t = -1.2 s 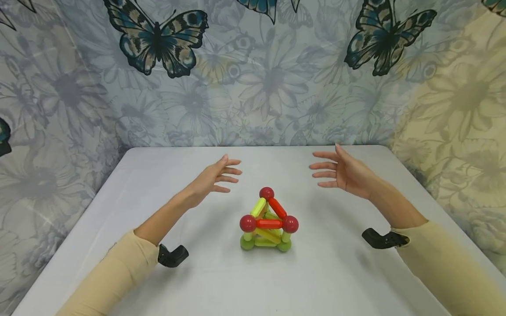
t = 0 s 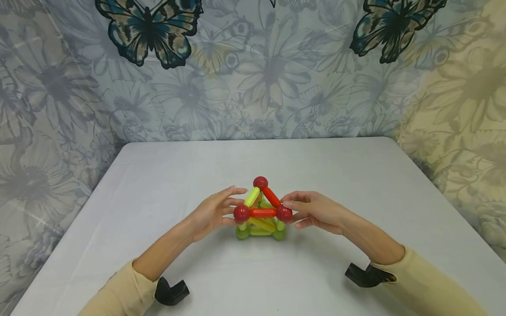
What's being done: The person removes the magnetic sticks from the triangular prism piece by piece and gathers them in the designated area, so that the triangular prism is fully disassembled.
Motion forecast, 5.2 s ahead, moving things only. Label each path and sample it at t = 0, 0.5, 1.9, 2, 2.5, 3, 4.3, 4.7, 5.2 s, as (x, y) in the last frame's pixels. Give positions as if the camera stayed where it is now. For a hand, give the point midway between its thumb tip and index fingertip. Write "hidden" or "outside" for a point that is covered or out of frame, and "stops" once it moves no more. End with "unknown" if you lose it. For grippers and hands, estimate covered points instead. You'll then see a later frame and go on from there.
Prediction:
magnetic stick and ball prism: (262, 214) (256, 205) stops
red magnetic ball: (285, 213) (277, 202) (275, 202) (276, 200) (276, 198) (288, 189) (286, 157) (281, 153) (278, 152)
short red magnetic stick: (271, 197) (265, 188) stops
short lime magnetic stick: (281, 226) (274, 215) stops
long lime magnetic stick: (267, 207) (261, 198) (260, 198) (260, 198) (265, 210) stops
right hand: (290, 205) (280, 201) (280, 201) (280, 199) (281, 196) (293, 185) (294, 152) (288, 149) (286, 146)

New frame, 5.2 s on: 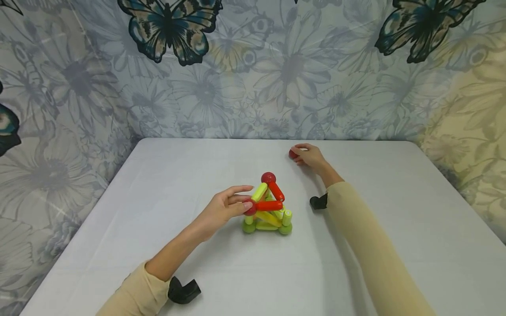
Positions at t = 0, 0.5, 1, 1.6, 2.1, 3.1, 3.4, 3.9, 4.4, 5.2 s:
short red magnetic stick: (276, 191) (277, 192) (275, 192) (276, 191) (275, 190) (279, 193) (282, 191) (292, 186) (302, 174) (303, 165)
right hand: (301, 147) (310, 145) (317, 141) (299, 163) (287, 182) (280, 189) (285, 186) (302, 180) (314, 170) (315, 163)

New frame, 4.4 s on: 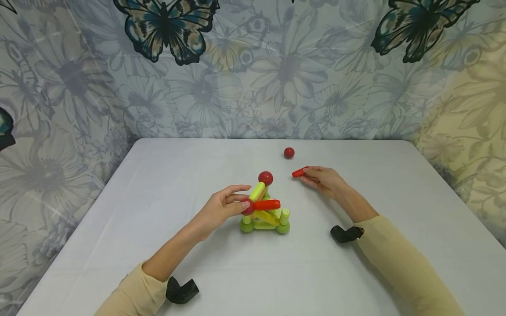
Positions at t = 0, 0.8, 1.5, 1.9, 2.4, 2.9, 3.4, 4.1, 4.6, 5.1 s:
short lime magnetic stick: (285, 217) (284, 218) (285, 218) (285, 218) (285, 217) (285, 216) (285, 216) (285, 216) (285, 214) (292, 197)
right hand: (311, 169) (313, 162) (314, 162) (321, 158) (317, 156) (304, 168) (296, 189) (288, 220) (288, 220) (296, 200)

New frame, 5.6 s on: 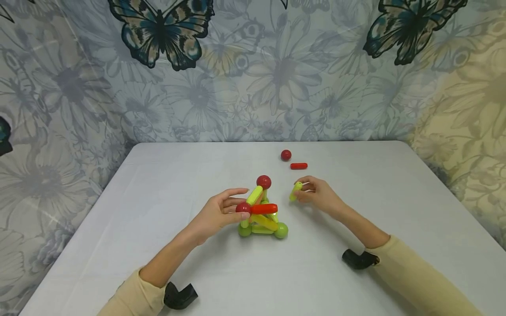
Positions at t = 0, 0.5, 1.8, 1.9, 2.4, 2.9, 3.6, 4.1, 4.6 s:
short lime magnetic stick: (296, 191) (301, 185) (299, 172) stops
right hand: (302, 190) (309, 181) (313, 171) (313, 171) (314, 170) (315, 169) (301, 176) (283, 194) (272, 200)

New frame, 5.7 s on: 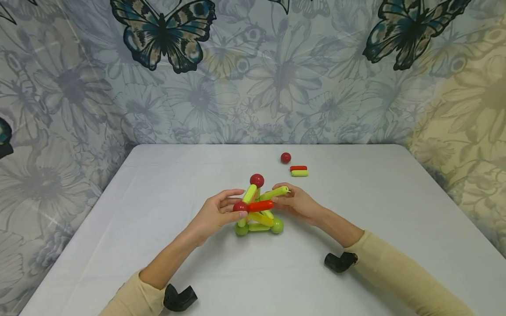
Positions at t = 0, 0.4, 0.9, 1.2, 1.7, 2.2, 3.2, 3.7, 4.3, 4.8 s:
long lime magnetic stick: (274, 193) (277, 189) (279, 188) (282, 184) (294, 184) (299, 181) stops
right hand: (278, 194) (279, 188) (280, 188) (286, 184) (309, 178) (316, 178) (320, 175) (320, 175) (324, 171) (291, 165)

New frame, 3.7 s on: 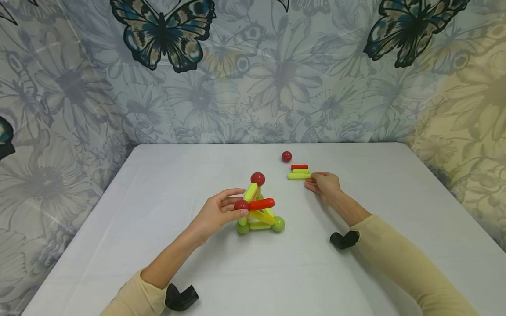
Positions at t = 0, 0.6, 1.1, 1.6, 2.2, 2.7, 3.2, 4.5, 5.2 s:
red magnetic ball: (258, 179) (258, 179) (258, 179) (258, 179) (257, 180) (258, 181) (257, 179) (300, 150) (306, 152)
right hand: (321, 173) (325, 170) (292, 164) (266, 180) (262, 185) (261, 185) (261, 183) (307, 147) (314, 148)

